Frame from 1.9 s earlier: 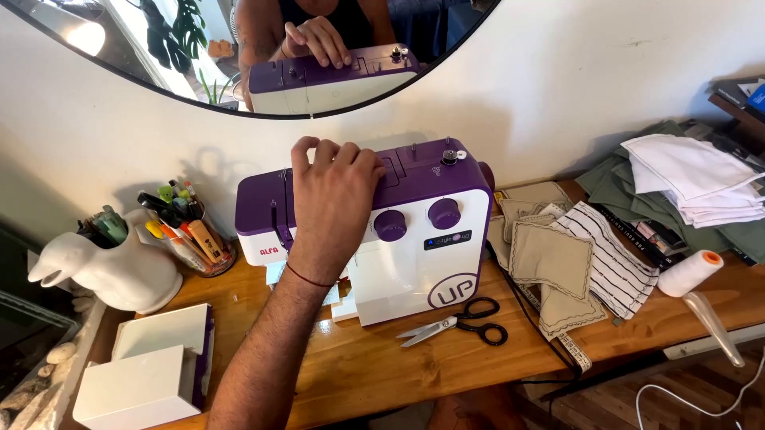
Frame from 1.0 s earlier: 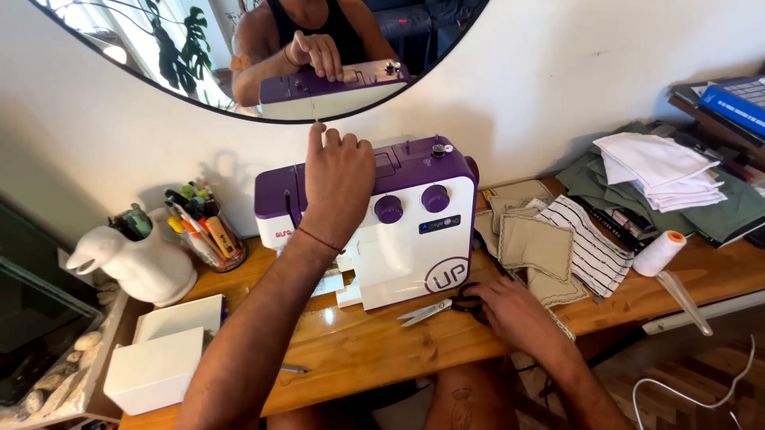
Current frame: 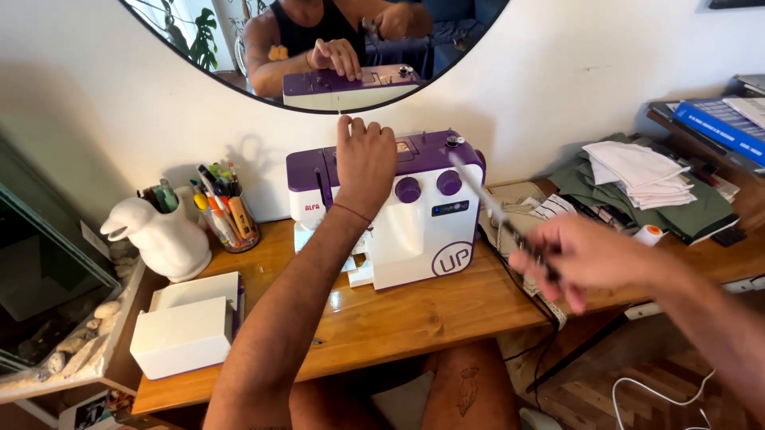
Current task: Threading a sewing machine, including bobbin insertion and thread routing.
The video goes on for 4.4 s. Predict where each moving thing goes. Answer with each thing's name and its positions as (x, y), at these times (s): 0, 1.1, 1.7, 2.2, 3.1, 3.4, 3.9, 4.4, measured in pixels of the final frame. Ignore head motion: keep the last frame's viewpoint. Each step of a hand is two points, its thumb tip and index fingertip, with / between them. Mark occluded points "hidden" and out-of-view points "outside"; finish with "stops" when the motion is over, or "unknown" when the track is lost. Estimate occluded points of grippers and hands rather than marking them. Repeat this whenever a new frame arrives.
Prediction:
black-handled scissors: (504, 225) (442, 166) (492, 268) (466, 308) (454, 308) (451, 311) (450, 310) (447, 305)
thin sewing thread: hidden (396, 142) (371, 126) (344, 112) (345, 135) (391, 79) (322, 159) (294, 112)
left hand: (378, 142)/(381, 148) (381, 142)/(383, 144) (366, 119)/(369, 129) (345, 99)/(346, 109) (345, 132)/(347, 137) (388, 79)/(386, 89) (335, 151)/(302, 170) (295, 108)/(281, 113)
right hand: (513, 274)/(526, 288) (446, 169)/(465, 201) (508, 302)/(518, 308) (496, 329)/(494, 332) (488, 324)/(482, 315) (486, 325)/(479, 316) (482, 319)/(471, 305) (472, 310)/(457, 293)

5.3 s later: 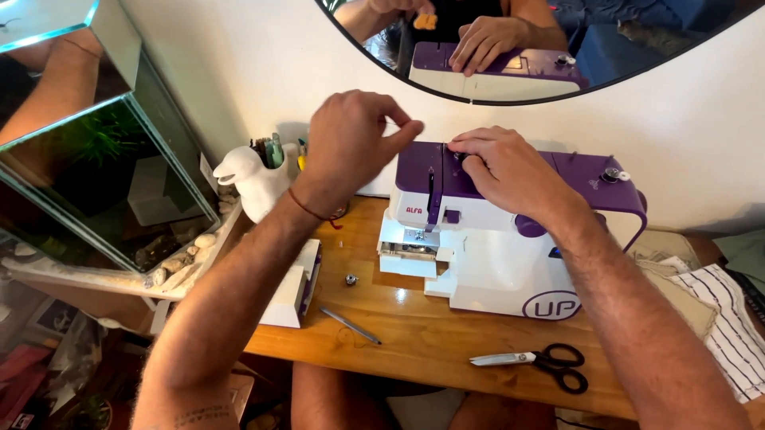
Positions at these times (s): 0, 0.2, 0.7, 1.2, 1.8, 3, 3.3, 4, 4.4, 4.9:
thin sewing thread: (435, 136) (451, 159) (441, 264) (429, 249) (418, 255) (438, 153) (426, 159) (433, 271) (420, 268) (417, 254)
left hand: (414, 126)/(404, 127) (438, 166)/(430, 166) (434, 271)/(429, 273) (424, 260)/(422, 261) (409, 264)/(407, 262) (433, 127)/(410, 138) (420, 134)/(398, 150) (436, 269)/(417, 280) (421, 277)/(424, 278) (413, 252)/(411, 243)
right hand: (468, 153)/(450, 152) (470, 156)/(449, 150) (448, 255)/(442, 247) (431, 238)/(428, 237) (422, 244)/(418, 242) (637, 244)/(646, 201) (635, 242)/(646, 199) (664, 256)/(665, 265) (420, 256)/(419, 252) (419, 266)/(415, 272)

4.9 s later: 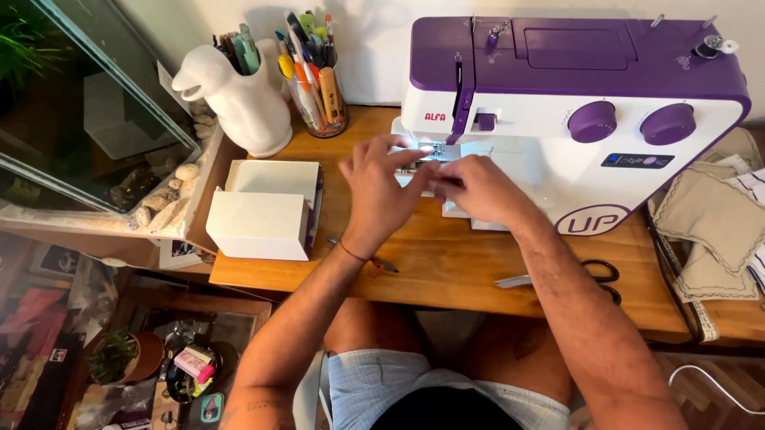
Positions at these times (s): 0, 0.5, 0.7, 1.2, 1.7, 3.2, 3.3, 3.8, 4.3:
thin sewing thread: (432, 170) (433, 167) (441, 159) (443, 159) (435, 153) (457, 248) (455, 250) (432, 248) (435, 249)
left hand: (426, 167)/(424, 157) (429, 166)/(427, 165) (423, 158)/(421, 158) (433, 161)/(431, 160) (417, 154)/(417, 155) (450, 263)/(450, 261) (452, 262)/(450, 261) (420, 251)/(425, 243) (422, 247)/(422, 251)
right hand: (434, 183)/(429, 190) (446, 177)/(446, 190) (465, 153)/(462, 163) (453, 151)/(454, 159) (463, 137)/(459, 140) (473, 243)/(467, 231) (467, 242)/(464, 225) (450, 251)/(480, 245) (440, 259)/(446, 245)

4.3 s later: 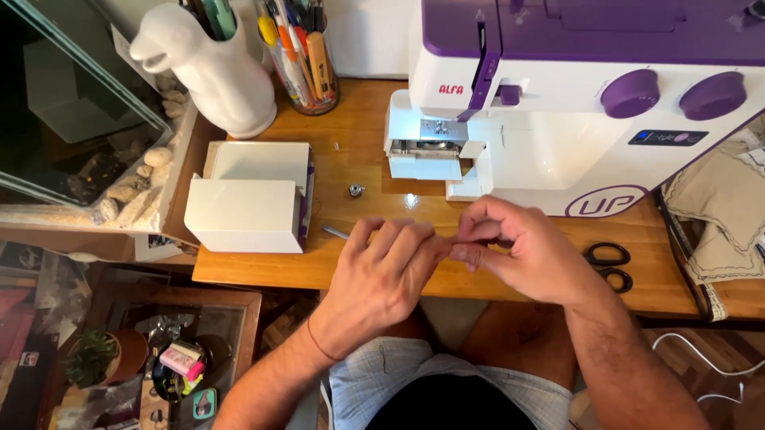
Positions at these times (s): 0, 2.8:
thin sewing thread: (452, 245) (448, 149)
left hand: (441, 246)/(440, 248) (410, 272)/(403, 294)
right hand: (454, 254)/(461, 238) (476, 144)/(471, 162)

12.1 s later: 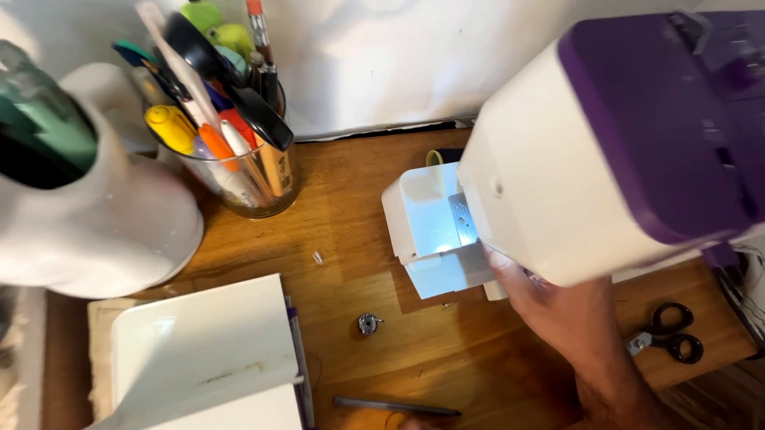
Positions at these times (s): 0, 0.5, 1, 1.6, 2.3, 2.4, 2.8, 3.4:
thin sewing thread: (483, 244) (492, 261) (485, 255) (493, 256) (499, 259) (495, 260) (493, 258) (486, 251)
right hand: (492, 249)/(509, 202) (507, 255)/(524, 284) (508, 249)/(527, 278) (516, 257)/(516, 267) (520, 264)/(524, 273) (518, 262)/(519, 271) stops

